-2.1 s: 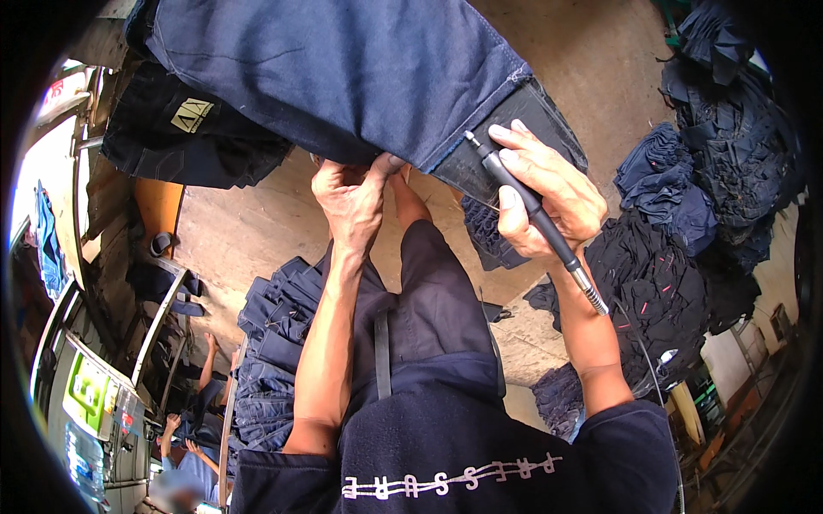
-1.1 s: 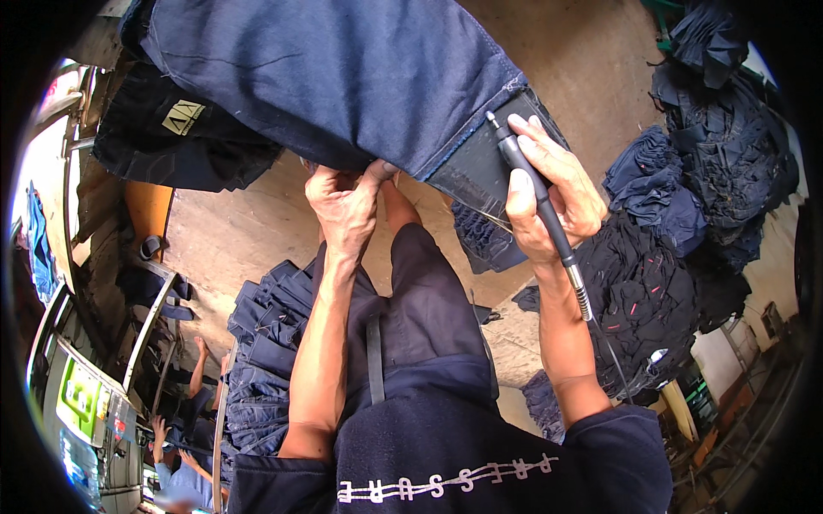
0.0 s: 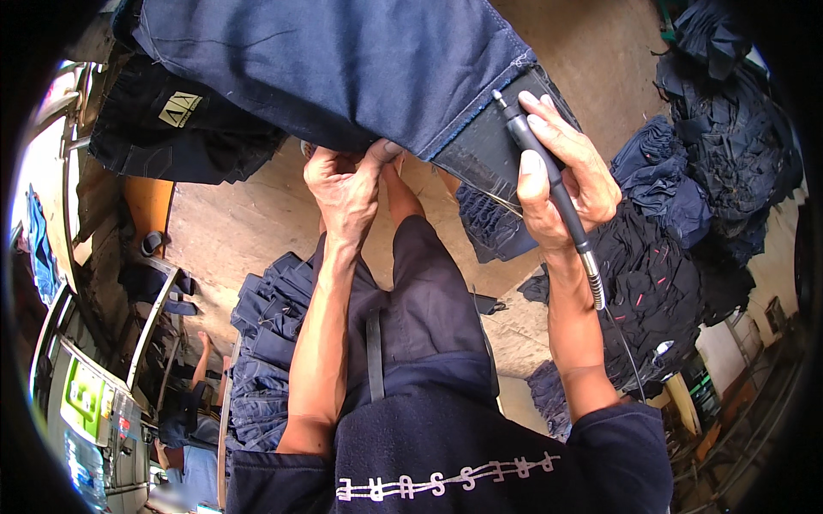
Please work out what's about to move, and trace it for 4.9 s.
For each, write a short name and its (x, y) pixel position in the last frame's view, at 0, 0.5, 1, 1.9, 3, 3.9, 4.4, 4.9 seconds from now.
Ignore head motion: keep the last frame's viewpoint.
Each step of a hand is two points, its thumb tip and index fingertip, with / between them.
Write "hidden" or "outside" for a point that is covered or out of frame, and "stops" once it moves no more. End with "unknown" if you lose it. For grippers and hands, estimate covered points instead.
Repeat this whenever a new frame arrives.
black rotary grinder handpiece: (547, 177) (604, 206) (382, 174) (528, 104) (385, 114) (419, 75) (425, 71) (441, 54)
navy denim shorts with white logo: (337, 64) (305, 17) outside (367, 7) (331, 21) (346, 10) (339, 12) (340, 15)
left hand: (385, 138)/(369, 129) (338, 132)/(316, 101) (172, 53)/(168, 76) (295, 16)/outside (287, 81)/outside (305, 60)/outside (307, 62)/outside (312, 56)/outside
right hand: (534, 149)/(536, 113) (608, 158)/(603, 133) (374, 150)/(359, 116) (481, 37)/(481, 18) (347, 89)/(331, 55) (379, 59)/(368, 25) (383, 60)/(373, 20) (403, 38)/outside

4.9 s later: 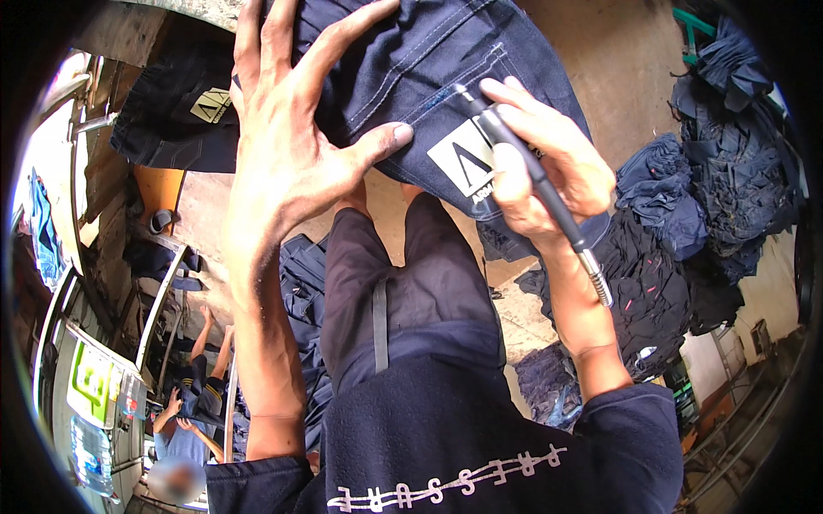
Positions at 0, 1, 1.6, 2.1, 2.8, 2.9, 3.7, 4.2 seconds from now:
black rotary grinder handpiece: (531, 172) (544, 155) (534, 162) (617, 271) (651, 258) (629, 260) (503, 104) (479, 122)
navy denim shorts with white logo: (444, 93) (442, 90) (433, 97) (493, 140) (550, 209) (540, 199) (396, 62) (380, 48)
left hand: (411, 124)/(377, 15) (416, 124)/outside (406, 125)/(349, 3) (294, 96)/(242, 42) (510, 49)/(509, 42) outside (387, 81)/outside (383, 83)/outside
right hand: (502, 142)/(506, 103) (514, 127)/(516, 90) (503, 137)/(507, 101) (603, 221)/(633, 214) (661, 241)/(679, 241) (631, 235)/(654, 233) (450, 71)/(444, 31) (439, 95)/(419, 61)

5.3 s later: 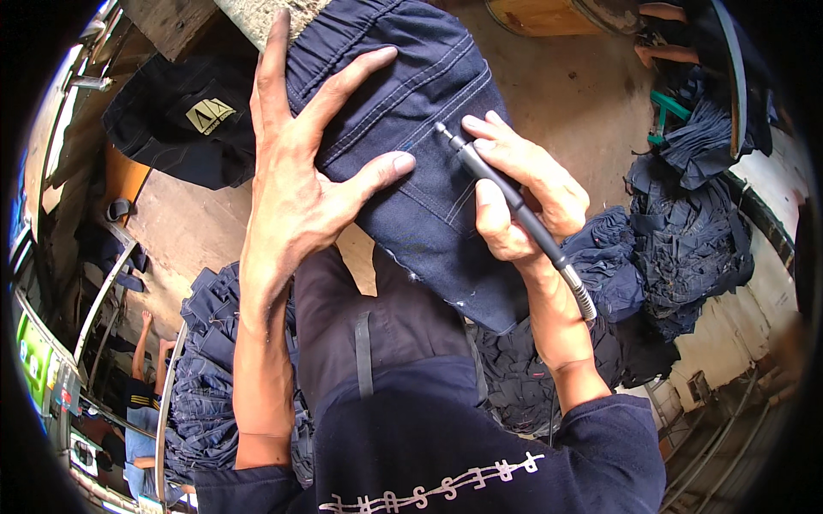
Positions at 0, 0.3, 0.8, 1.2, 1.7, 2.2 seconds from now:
black rotary grinder handpiece: (513, 202) (506, 201) (512, 190) (505, 197) (485, 214) (559, 230)
navy denim shorts with white logo: (418, 148) (416, 147) (411, 144) (411, 145) (402, 155) (442, 158)
left hand: (421, 163)/(393, 49) (439, 166)/(397, 33) (430, 166)/(402, 41) (412, 175)/(389, 54) (402, 178)/(383, 52) (391, 110)/(352, 22)
right hand: (489, 175)/(484, 138) (481, 176)/(476, 138) (484, 164)/(486, 127) (479, 176)/(476, 136) (458, 195)/(451, 158) (542, 212)/(555, 169)

